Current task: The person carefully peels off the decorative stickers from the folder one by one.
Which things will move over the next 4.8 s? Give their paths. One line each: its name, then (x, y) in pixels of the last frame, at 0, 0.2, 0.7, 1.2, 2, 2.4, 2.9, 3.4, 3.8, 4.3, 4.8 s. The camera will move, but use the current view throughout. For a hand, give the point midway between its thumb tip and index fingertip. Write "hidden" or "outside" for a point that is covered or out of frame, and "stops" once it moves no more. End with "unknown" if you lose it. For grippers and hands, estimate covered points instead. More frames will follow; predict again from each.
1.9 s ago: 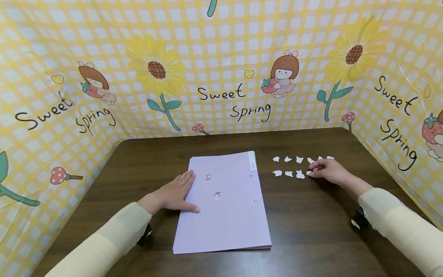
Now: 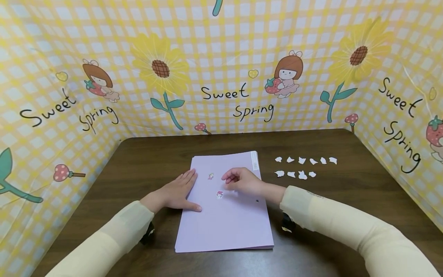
right hand: (217, 182) (214, 184) (212, 191) (212, 193) stops

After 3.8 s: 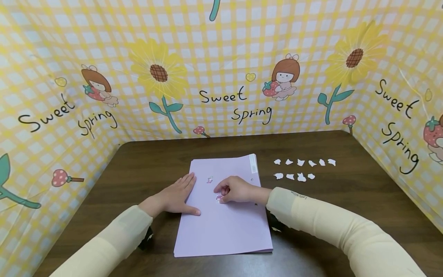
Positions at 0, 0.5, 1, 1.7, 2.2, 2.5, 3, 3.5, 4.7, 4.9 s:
pink cartoon sticker: (219, 199) (218, 199) (219, 199) (219, 197) (219, 194) (223, 190) (236, 181) (253, 174) (303, 167) (312, 167)
right hand: (211, 197) (211, 198) (213, 199) (213, 194) (215, 193) (219, 190) (231, 180) (246, 173) (296, 167) (304, 166)

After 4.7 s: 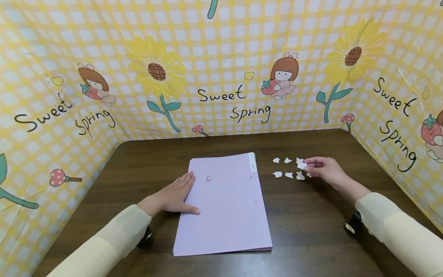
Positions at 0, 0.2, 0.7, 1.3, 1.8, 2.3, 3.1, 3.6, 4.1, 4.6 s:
pink cartoon sticker: (302, 165) (311, 165) (319, 170) (320, 174) stops
right hand: (295, 165) (303, 164) (311, 168) (311, 173) (312, 174) (312, 174) (307, 168) (278, 165) (241, 161) (215, 162)

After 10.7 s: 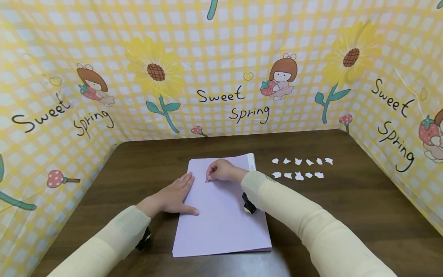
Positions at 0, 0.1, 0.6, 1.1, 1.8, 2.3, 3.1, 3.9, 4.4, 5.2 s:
pale cartoon sticker: (208, 180) (208, 180) (210, 179) (212, 175) (224, 170) (240, 165) (278, 163) (319, 165) (331, 168) (332, 172)
right hand: (201, 178) (201, 177) (204, 176) (208, 172) (218, 168) (234, 163) (271, 160) (309, 162) (320, 165) (323, 170)

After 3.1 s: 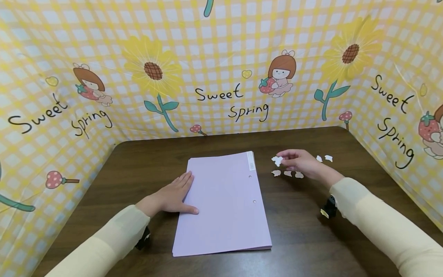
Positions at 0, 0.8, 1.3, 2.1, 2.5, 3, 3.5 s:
pale cartoon sticker: (278, 161) (319, 163) (331, 166) (332, 170) stops
right hand: (271, 158) (308, 160) (319, 163) (323, 167) (323, 167) (324, 167) (323, 163)

